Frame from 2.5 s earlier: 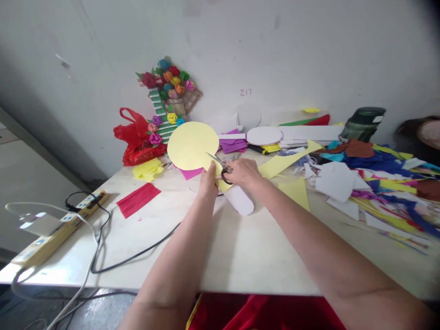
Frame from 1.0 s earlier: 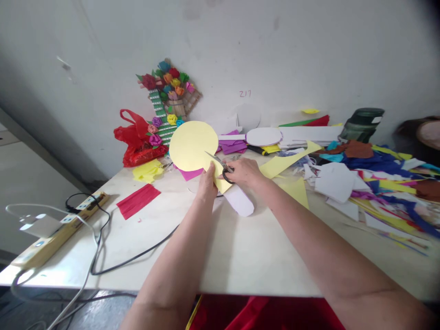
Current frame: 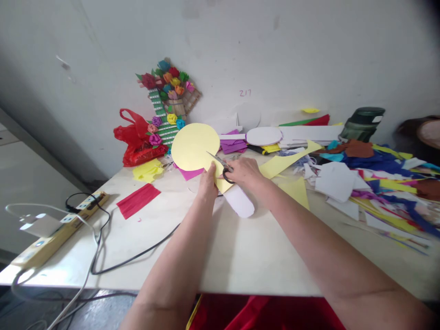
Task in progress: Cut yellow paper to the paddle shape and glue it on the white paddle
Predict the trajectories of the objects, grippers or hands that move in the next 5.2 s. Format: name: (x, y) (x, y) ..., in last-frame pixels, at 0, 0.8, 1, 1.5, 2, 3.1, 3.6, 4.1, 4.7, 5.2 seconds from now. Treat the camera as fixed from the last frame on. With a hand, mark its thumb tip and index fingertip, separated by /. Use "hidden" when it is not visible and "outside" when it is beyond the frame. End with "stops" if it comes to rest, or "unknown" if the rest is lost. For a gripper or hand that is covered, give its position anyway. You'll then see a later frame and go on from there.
white paddle with yellow paper face: (205, 159) (199, 161) (201, 161) (212, 157) (219, 156) (203, 154) (205, 153) (209, 147) (215, 153) (220, 153)
black-handled scissors: (223, 163) (230, 161) (242, 164) (251, 176) stops
left hand: (216, 162)/(219, 160) (210, 162)/(210, 160) (210, 163)/(211, 161) (220, 164)/(222, 165) (227, 164)/(228, 165) (208, 159)/(213, 159) (205, 160)/(211, 161) (217, 162)/(217, 168) (220, 165)/(222, 169) unknown
right hand: (220, 173)/(229, 170) (230, 167)/(235, 168) (239, 168)/(248, 170) (239, 165)/(241, 170) (232, 162)/(230, 166) (221, 164)/(224, 176) (222, 168)/(225, 174) (226, 163)/(226, 168) (212, 169)/(220, 172) (207, 172)/(219, 172)

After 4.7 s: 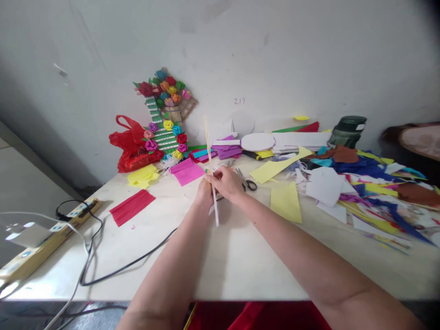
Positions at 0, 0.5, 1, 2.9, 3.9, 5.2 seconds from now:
white paddle with yellow paper face: (210, 159) (214, 159) (210, 161) (219, 163) (227, 162) (224, 154)
right hand: (207, 175)/(215, 177) (202, 178)/(214, 178) (208, 174)/(213, 177) (238, 181)/(237, 180) (221, 168)/(226, 175) (228, 163)/(227, 169)

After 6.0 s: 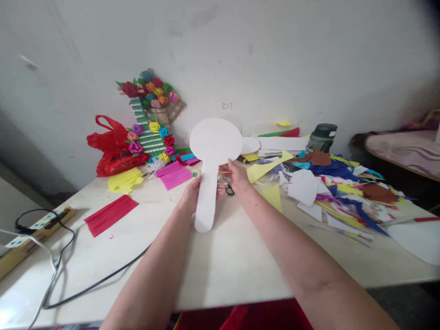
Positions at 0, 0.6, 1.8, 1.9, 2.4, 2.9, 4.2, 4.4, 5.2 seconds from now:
white paddle with yellow paper face: (212, 157) (210, 161) (198, 166) (193, 166) (187, 164) (184, 161) (183, 168) (183, 168) (186, 176)
black-handled scissors: (228, 186) (228, 186) hidden hidden hidden hidden (228, 182) (227, 181) (218, 183)
left hand: (201, 175)/(218, 179) (210, 178)/(215, 175) (192, 170)/(207, 171) (189, 170)/(202, 168) (183, 170)/(196, 165) (184, 175)/(194, 164) (193, 174)/(190, 174) (194, 175)/(191, 175) (195, 180)/(193, 179)
right hand: (228, 158)/(224, 164) (226, 160)/(225, 165) (212, 169)/(211, 181) (209, 173)/(208, 186) (204, 188)/(208, 188) (203, 185)/(208, 186) (231, 189)/(231, 184) (230, 189)/(228, 184) (213, 186)/(215, 187)

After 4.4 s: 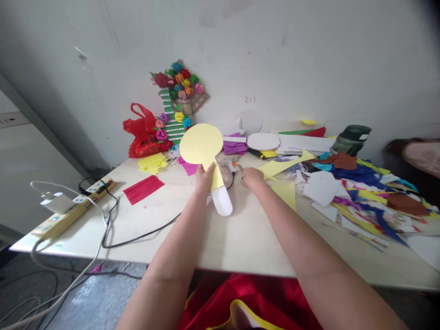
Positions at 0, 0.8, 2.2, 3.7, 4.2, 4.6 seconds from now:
white paddle with yellow paper face: (206, 157) (207, 164) (199, 163) stops
black-handled scissors: (243, 173) (236, 174) (219, 177) stops
left hand: (215, 164)/(212, 164) (216, 168)/(213, 168) (208, 168)/(208, 168) stops
right hand: (245, 181)/(244, 176) (231, 176)/(233, 177) (216, 188)/(224, 182) stops

